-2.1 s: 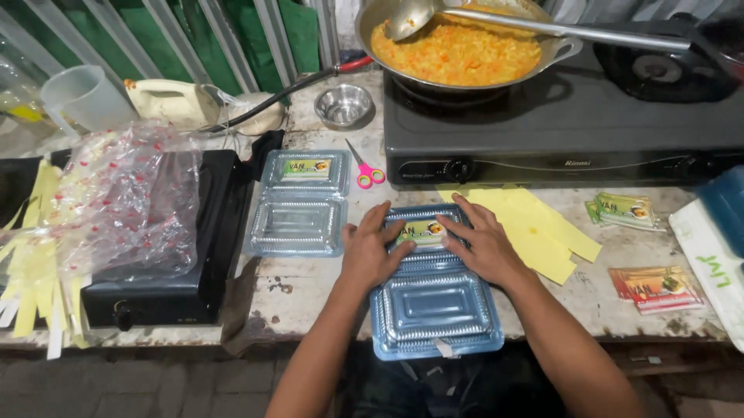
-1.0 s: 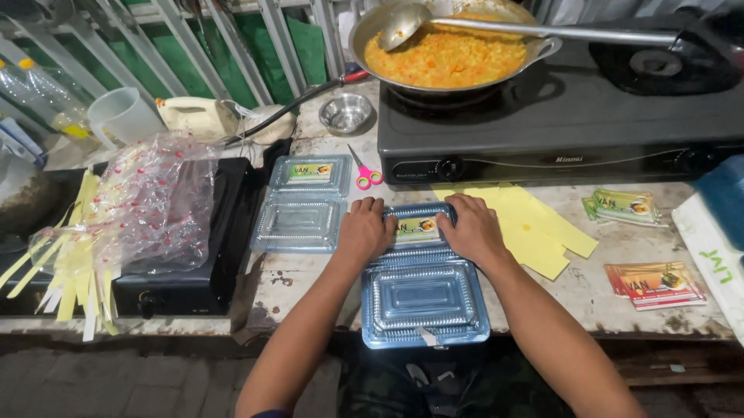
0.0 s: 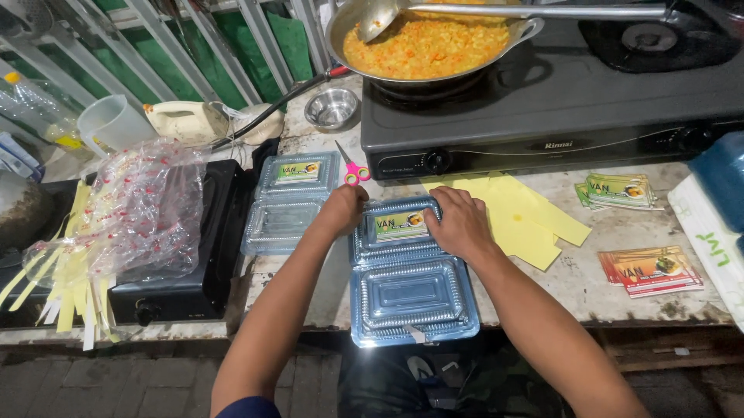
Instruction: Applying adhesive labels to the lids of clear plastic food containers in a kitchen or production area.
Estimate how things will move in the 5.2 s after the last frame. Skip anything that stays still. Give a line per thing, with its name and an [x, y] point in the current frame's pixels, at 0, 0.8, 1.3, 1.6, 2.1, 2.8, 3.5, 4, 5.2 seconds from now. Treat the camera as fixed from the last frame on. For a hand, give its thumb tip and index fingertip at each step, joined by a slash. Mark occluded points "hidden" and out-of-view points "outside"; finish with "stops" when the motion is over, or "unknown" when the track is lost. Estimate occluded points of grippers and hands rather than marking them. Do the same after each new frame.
clear plastic clamshell container with green label: [408, 265] [408, 264] [408, 264] [405, 264] [403, 265] [402, 263] [387, 250] [369, 254] [323, 243]
left hand: [359, 205]/[365, 199] [358, 197]/[362, 197] [353, 189]/[360, 199] [345, 196]/[352, 192] [350, 240]/[358, 247] [341, 242]/[351, 250] [311, 219]/[320, 225] [288, 224]/[307, 238] [273, 279]/[273, 266]
right hand: [426, 210]/[431, 193] [426, 209]/[433, 190] [428, 203]/[437, 188] [445, 209]/[434, 205] [445, 264]/[431, 234] [437, 236]/[437, 246] [452, 264]/[442, 255] [432, 280]/[427, 256] [384, 257]/[381, 230]

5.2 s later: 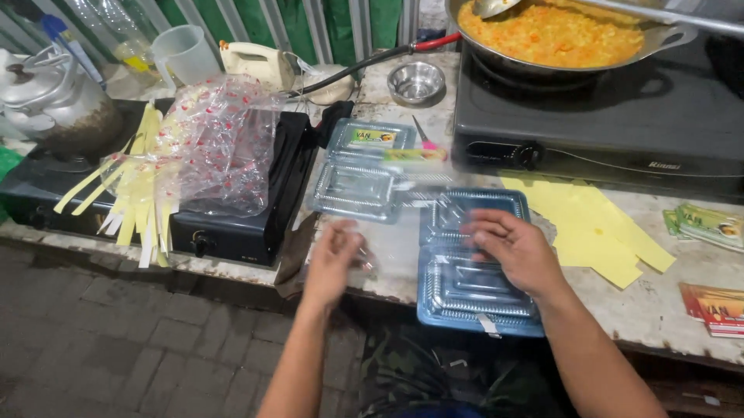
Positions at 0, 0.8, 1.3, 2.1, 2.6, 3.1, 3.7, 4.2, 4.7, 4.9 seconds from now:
clear plastic clamshell container with green label: [409, 215] [363, 172] [375, 174] [369, 176] stops
green VAN sticker label: [711, 224] [711, 224] [711, 225] [515, 176] [480, 154] [477, 153] [480, 158] [478, 164] [468, 185] [460, 183]
left hand: [360, 239]/[357, 226] [356, 189]/[348, 165] [385, 202]/[370, 181] [514, 187]/[510, 160] [479, 156]/[480, 143] [495, 175]/[498, 170] [494, 181]/[497, 174] [493, 187]/[499, 183] outside/[708, 402] outside/[726, 416]
right hand: [480, 240]/[477, 213] [630, 299]/[641, 280] [724, 253]/[737, 227] [539, 191]/[541, 182] [503, 164]/[505, 158] [496, 178]/[495, 171] [490, 184]/[490, 179] [496, 195]/[497, 189] [508, 194]/[509, 199] [502, 196]/[500, 195]

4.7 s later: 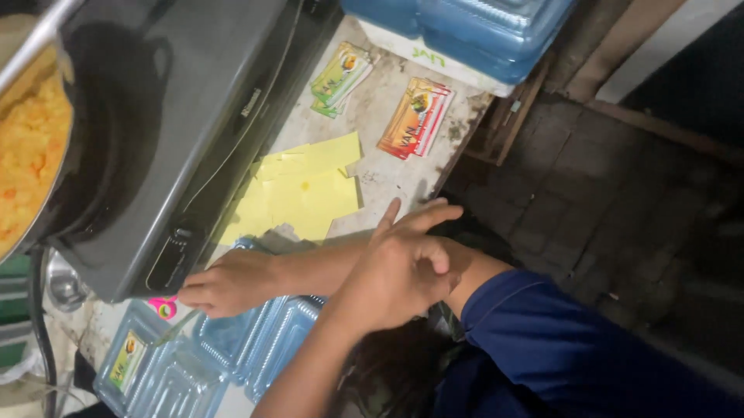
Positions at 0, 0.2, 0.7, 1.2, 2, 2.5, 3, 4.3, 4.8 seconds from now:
green VAN sticker label: [177, 326] [175, 326] [177, 329] [137, 312] [114, 328] [124, 320] [120, 320] stops
left hand: [453, 280]/[433, 289] [463, 272]/[464, 250] [531, 330]/[515, 294] [171, 315]/[156, 314] [158, 332]/[148, 334] [165, 329]/[155, 334] [159, 331]/[148, 338] [154, 336]/[146, 341] [153, 341]/[148, 344]
right hand: [203, 288]/[207, 293] [209, 286]/[206, 290] [203, 305]/[195, 302] [192, 273]/[189, 263] [188, 303]/[188, 300] [203, 292]/[200, 293] [186, 303]/[185, 304] [181, 307]/[181, 307] [180, 308]/[183, 310]

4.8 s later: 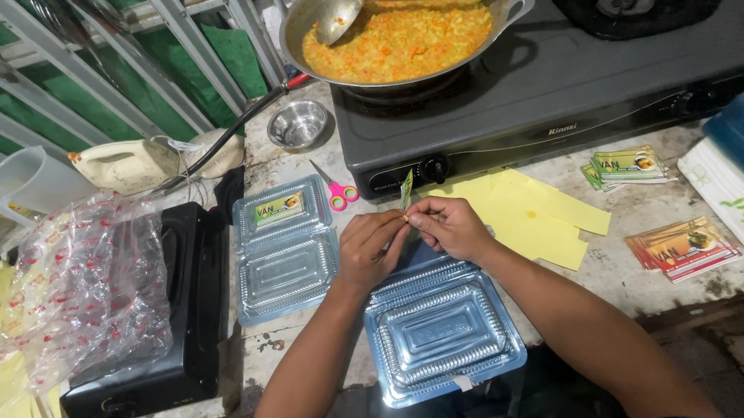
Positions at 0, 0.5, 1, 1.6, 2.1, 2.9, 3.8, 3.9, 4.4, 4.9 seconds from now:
green VAN sticker label: [407, 192] [415, 188] [416, 190] [416, 196] [415, 195] [387, 235] [440, 272] [435, 275] [410, 246] [406, 250]
left hand: [411, 223]/[408, 222] [410, 223]/[407, 222] [406, 222]/[406, 219] [400, 229]/[401, 230] [401, 233]/[401, 230] [365, 243]/[361, 247] [404, 298]/[383, 277] [405, 295]/[392, 282] [387, 267]/[378, 252] [379, 270]/[367, 246]
right hand: [412, 217]/[408, 220] [409, 218]/[406, 219] [407, 213]/[406, 219] [401, 223]/[400, 224] [405, 222]/[403, 224] [520, 181]/[525, 188] [458, 287]/[454, 259] [456, 289]/[449, 262] [439, 256]/[437, 224] [433, 259]/[435, 220]

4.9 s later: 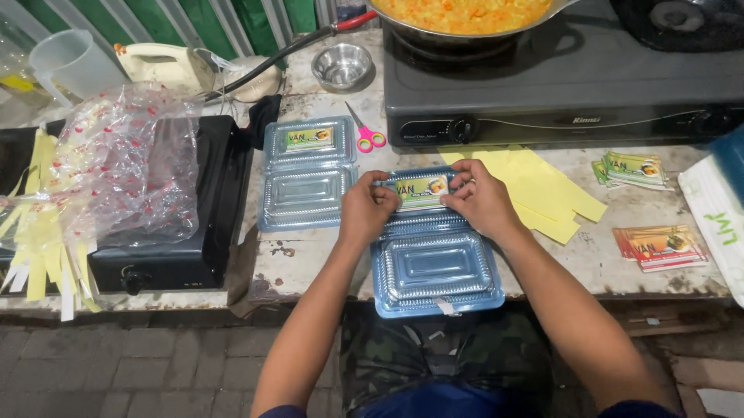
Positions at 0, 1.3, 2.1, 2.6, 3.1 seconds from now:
left hand: [396, 201]/[389, 179] [411, 201]/[409, 179] [403, 205]/[395, 182] [401, 176]/[390, 176] [389, 181]/[386, 172]
right hand: [445, 203]/[455, 169] [442, 199]/[424, 180] [456, 200]/[450, 180] [446, 179]/[454, 163] [451, 180]/[457, 166]

